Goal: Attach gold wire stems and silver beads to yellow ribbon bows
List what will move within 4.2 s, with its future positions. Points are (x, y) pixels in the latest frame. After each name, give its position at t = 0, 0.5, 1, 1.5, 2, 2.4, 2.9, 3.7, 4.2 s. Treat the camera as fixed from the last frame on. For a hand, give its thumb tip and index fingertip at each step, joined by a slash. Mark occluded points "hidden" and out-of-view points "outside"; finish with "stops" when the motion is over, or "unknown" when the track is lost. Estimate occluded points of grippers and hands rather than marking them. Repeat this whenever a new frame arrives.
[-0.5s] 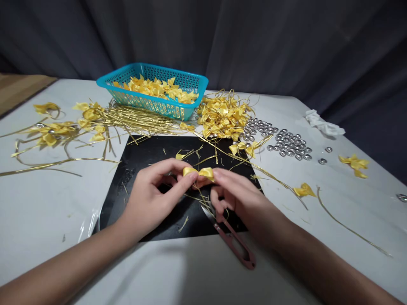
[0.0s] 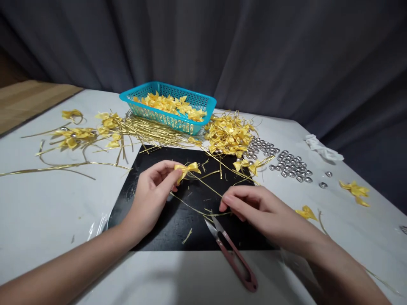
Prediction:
yellow ribbon bow with gold wire stem: (187, 169) (208, 196) (206, 198) (212, 201) (213, 203) (214, 205) (209, 208) (202, 205) hidden
left hand: (186, 169)/(186, 172) (208, 196)/(209, 199) (205, 200)/(208, 201) (207, 201)/(211, 204) (208, 202)/(208, 207) (209, 207)/(211, 210) (214, 196)/(208, 206) (210, 192)/(202, 203) (213, 204)/(211, 217)
right hand: (220, 198)/(223, 217) (215, 190)/(208, 193) (211, 199)/(210, 198) (218, 202)/(215, 204) (220, 204)/(213, 206) (222, 206)/(216, 209) (213, 209)/(211, 210) (209, 206)/(212, 208) (211, 202)/(208, 201)

